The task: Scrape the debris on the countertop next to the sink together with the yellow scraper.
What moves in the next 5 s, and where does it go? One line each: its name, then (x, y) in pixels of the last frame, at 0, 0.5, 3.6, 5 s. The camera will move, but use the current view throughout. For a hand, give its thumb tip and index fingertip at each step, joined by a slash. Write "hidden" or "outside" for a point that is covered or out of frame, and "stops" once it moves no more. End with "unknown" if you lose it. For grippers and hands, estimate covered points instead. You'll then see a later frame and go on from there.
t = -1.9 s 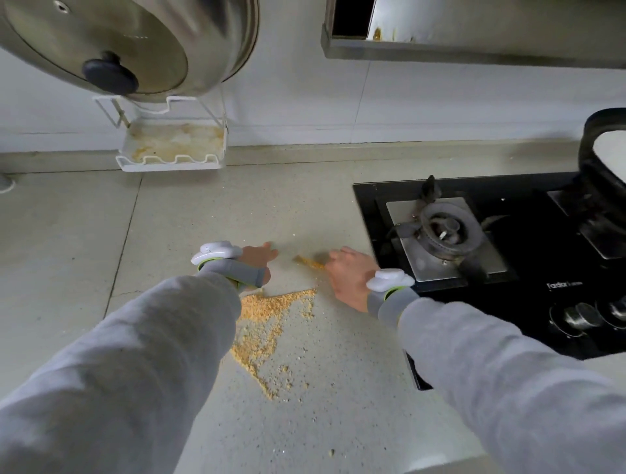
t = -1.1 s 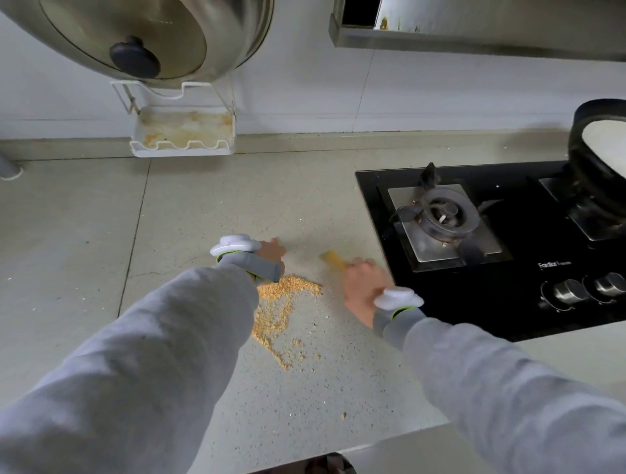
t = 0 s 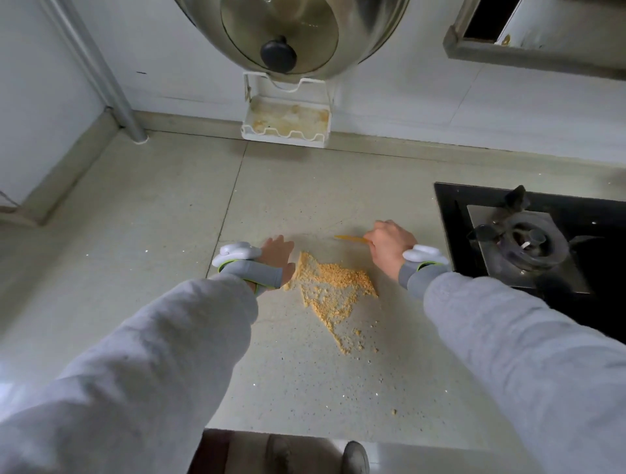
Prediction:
yellow plastic scraper: (354, 238) hidden (296, 266) (362, 322)
pile of yellow crumbs: (333, 287) (332, 303) (356, 349) (356, 349)
left hand: (295, 263)/(290, 243) (300, 282)/(290, 262) (265, 325)/(258, 294) (300, 336)/(302, 300)
right hand: (374, 239)/(367, 241) (381, 300)/(373, 302) (313, 258)/(312, 262) (366, 308)/(355, 312)

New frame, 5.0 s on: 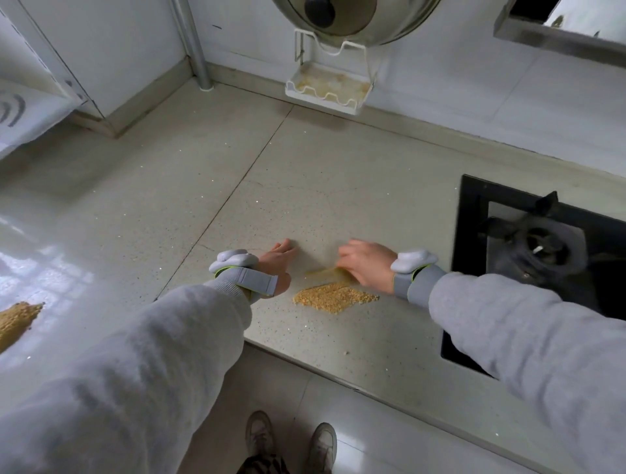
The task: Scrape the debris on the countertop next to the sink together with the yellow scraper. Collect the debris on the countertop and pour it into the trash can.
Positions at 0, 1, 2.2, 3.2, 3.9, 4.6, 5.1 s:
yellow plastic scraper: (342, 274) (351, 347) (390, 321) (357, 273) (315, 238) (210, 266) outside
pile of yellow crumbs: (333, 298) (333, 298) (333, 298) (340, 276) (308, 240) (203, 271) outside
left hand: (283, 267)/(295, 241) (310, 264)/(326, 240) (353, 269)/(358, 258) (340, 231)/(363, 248) (283, 215)/(311, 219) (159, 261)/(190, 249) outside
right hand: (348, 261)/(340, 264) (364, 327)/(367, 330) (388, 336)/(382, 332) (349, 290)/(343, 284) (316, 256)/(303, 255) (220, 282)/(209, 290) outside

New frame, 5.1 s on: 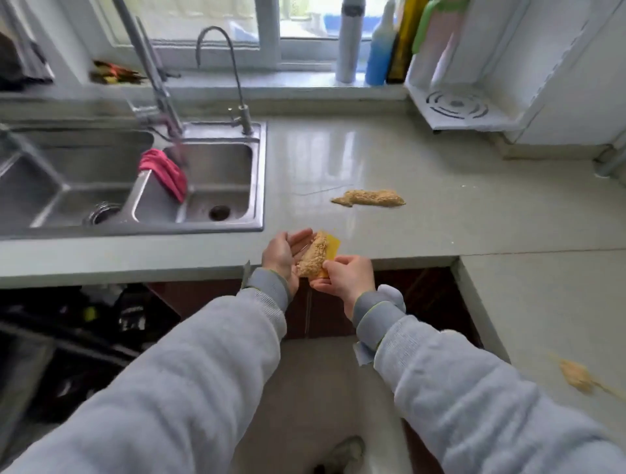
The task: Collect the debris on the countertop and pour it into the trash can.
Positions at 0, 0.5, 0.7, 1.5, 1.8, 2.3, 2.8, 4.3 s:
yellow plastic scraper: (326, 253) (25, 424) outside outside outside outside outside (465, 473)
pile of yellow crumbs: (312, 256) (21, 436) outside outside outside outside hidden hidden
left hand: (288, 235)/(313, 234) outside/(1, 408) outside outside outside outside outside (384, 418)/(408, 415)
right hand: (326, 269)/(324, 262) (45, 438)/(30, 463) outside outside outside outside outside outside

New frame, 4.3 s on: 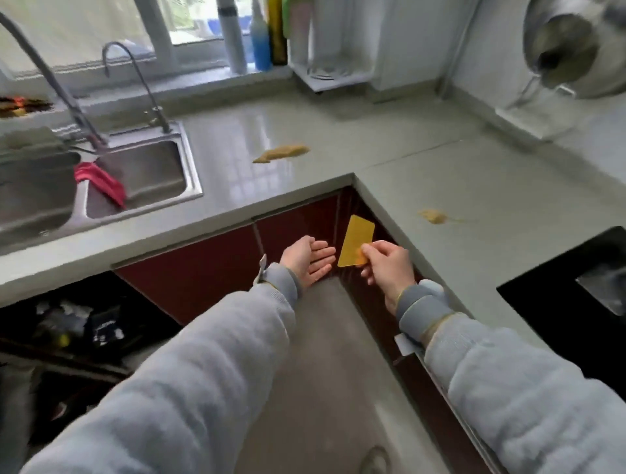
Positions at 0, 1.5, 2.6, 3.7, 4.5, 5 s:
yellow plastic scraper: (356, 241) (468, 223) (480, 214) (443, 205) (395, 198) (246, 255)
small heap of yellow crumbs: (432, 215) (432, 215) (432, 215) (437, 205) (388, 197) (240, 260)
left hand: (314, 241)/(331, 243) (446, 193)/(447, 193) (441, 187)/(440, 188) (431, 181)/(445, 190) (376, 179)/(387, 180) (213, 252)/(226, 243)
right hand: (364, 247)/(360, 254) (476, 230)/(472, 230) (492, 216)/(487, 220) (447, 211)/(438, 210) (401, 200)/(397, 201) (256, 255)/(254, 262)

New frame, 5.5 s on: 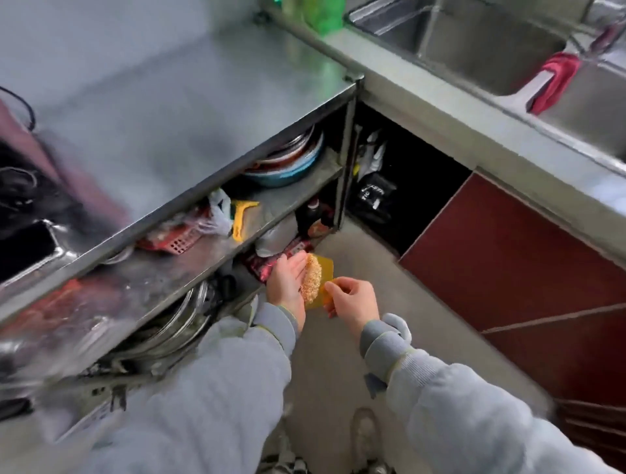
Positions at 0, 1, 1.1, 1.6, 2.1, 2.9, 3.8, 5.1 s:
yellow plastic scraper: (320, 281) (241, 357) (233, 358) (238, 356) (233, 322) outside outside outside
small heap of yellow crumbs: (310, 279) (221, 354) (221, 354) (221, 354) hidden hidden hidden hidden
left hand: (286, 255)/(305, 252) (203, 362)/(215, 363) (203, 364)/(215, 365) (202, 362)/(213, 359) (206, 322)/(213, 320) outside outside outside
right hand: (329, 286)/(321, 294) (243, 353)/(244, 358) (242, 355)/(239, 361) (242, 350)/(242, 356) (240, 324)/(238, 330) outside outside outside

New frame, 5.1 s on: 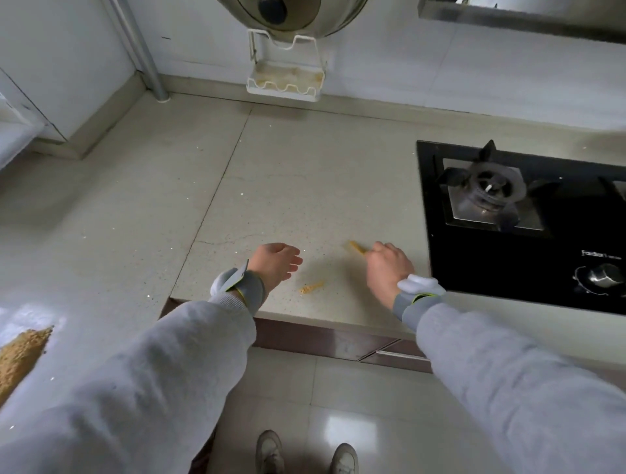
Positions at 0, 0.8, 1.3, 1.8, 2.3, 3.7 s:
yellow plastic scraper: (358, 248) (305, 289) (331, 281) (322, 287) (312, 309) (315, 307)
thin line of yellow crumbs: (312, 287) (312, 289) (329, 294) (329, 294) (323, 307) (320, 334)
left hand: (291, 250)/(299, 253) (314, 340)/(337, 353) (327, 339)/(351, 351) (317, 313)/(344, 329) (316, 313)/(341, 327) (318, 319)/(341, 336)
right hand: (379, 261)/(369, 254) (335, 292)/(325, 298) (356, 282)/(346, 280) (347, 285)/(339, 286) (333, 306)/(325, 305) (337, 305)/(330, 305)

